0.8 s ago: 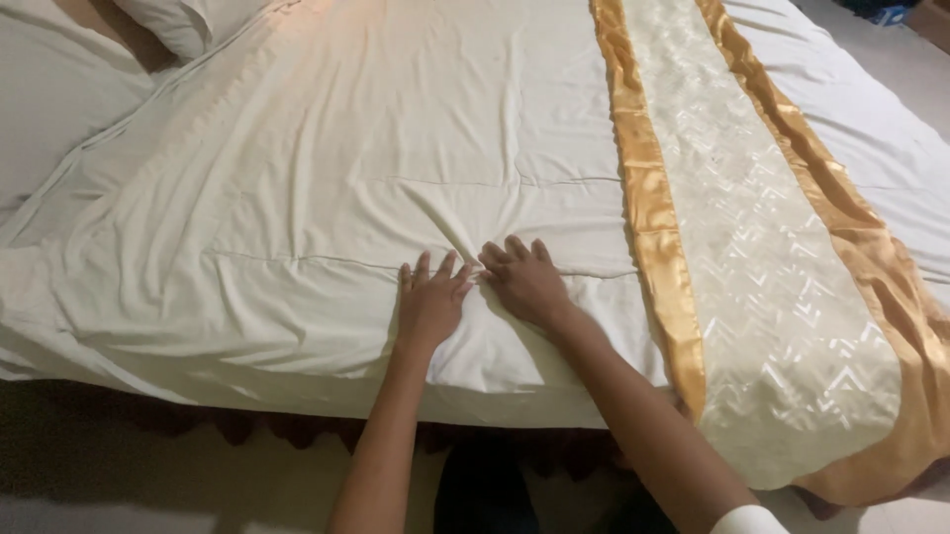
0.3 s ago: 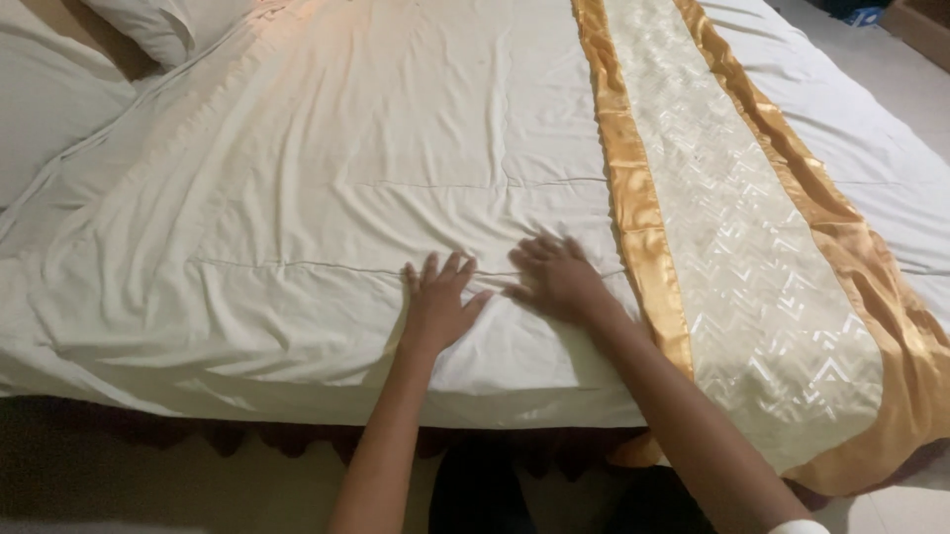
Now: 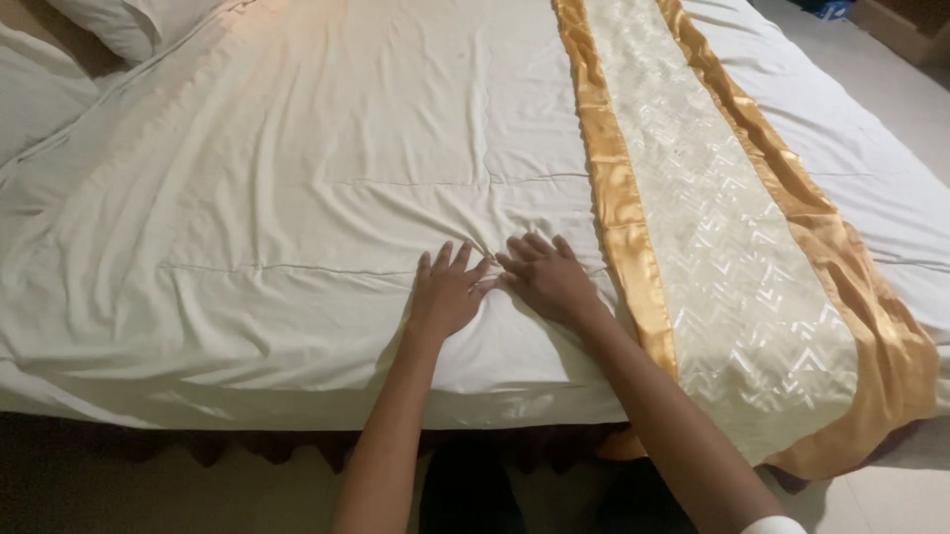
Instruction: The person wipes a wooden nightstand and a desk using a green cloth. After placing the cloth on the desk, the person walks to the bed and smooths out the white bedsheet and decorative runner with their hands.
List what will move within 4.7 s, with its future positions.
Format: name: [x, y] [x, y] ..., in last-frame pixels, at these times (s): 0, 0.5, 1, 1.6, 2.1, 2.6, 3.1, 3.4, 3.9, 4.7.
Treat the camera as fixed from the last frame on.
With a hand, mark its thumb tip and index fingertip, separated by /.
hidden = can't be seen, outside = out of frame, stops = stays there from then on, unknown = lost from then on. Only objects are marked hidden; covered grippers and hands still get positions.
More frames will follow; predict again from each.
white bedsheet: [389, 205] [386, 203] [385, 206] [386, 205] [394, 205] [397, 205] [400, 200] [402, 199] [412, 201] [423, 199]
left hand: [493, 284]/[489, 257] [490, 281]/[490, 257] [508, 281]/[509, 257] [513, 294]/[501, 259] [521, 294]/[506, 258] [543, 300]/[528, 257] [555, 307]/[548, 254] [562, 297]/[549, 255] [563, 297]/[548, 256] [583, 299]/[569, 256]
right hand: [502, 283]/[502, 253] [510, 277]/[506, 254] [522, 274]/[519, 258] [530, 277]/[537, 255] [541, 281]/[556, 249] [555, 285]/[565, 253] [573, 278]/[575, 240] [584, 280]/[593, 253] [585, 286]/[596, 254] [605, 286]/[606, 269]

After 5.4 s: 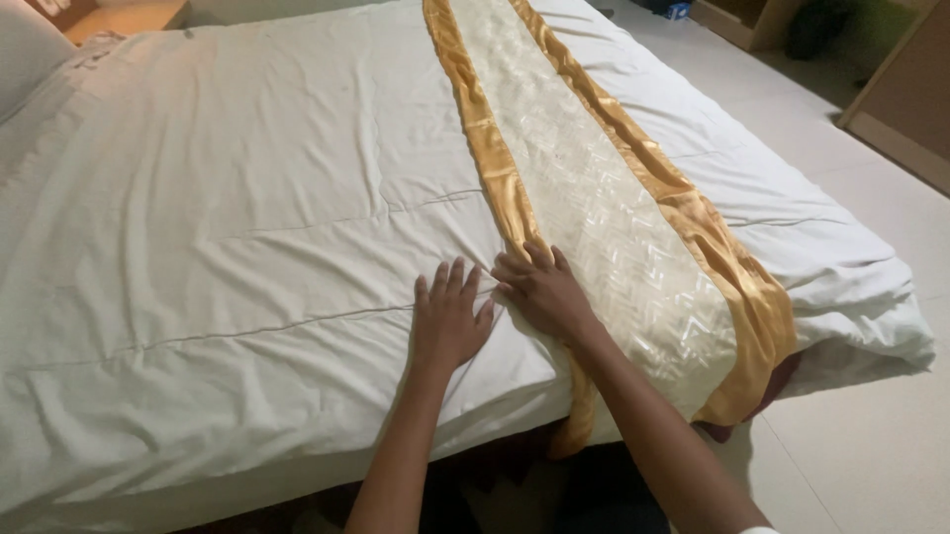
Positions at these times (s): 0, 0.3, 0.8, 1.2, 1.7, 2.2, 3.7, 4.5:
white bedsheet: [297, 245] [297, 244] [296, 246] [298, 248] [294, 247] [294, 247] [298, 235] [265, 144]
left hand: [490, 304]/[473, 266] [491, 312]/[473, 272] [453, 285]/[432, 259] [458, 294]/[435, 264] [429, 297]/[406, 270] [433, 302]/[405, 274] [387, 306]/[378, 283] [457, 231]/[427, 205]
right hand: [500, 290]/[494, 272] [502, 290]/[497, 270] [475, 291]/[479, 259] [479, 296]/[482, 261] [439, 307]/[446, 267] [442, 307]/[448, 270] [423, 309]/[422, 284] [499, 218]/[491, 174]

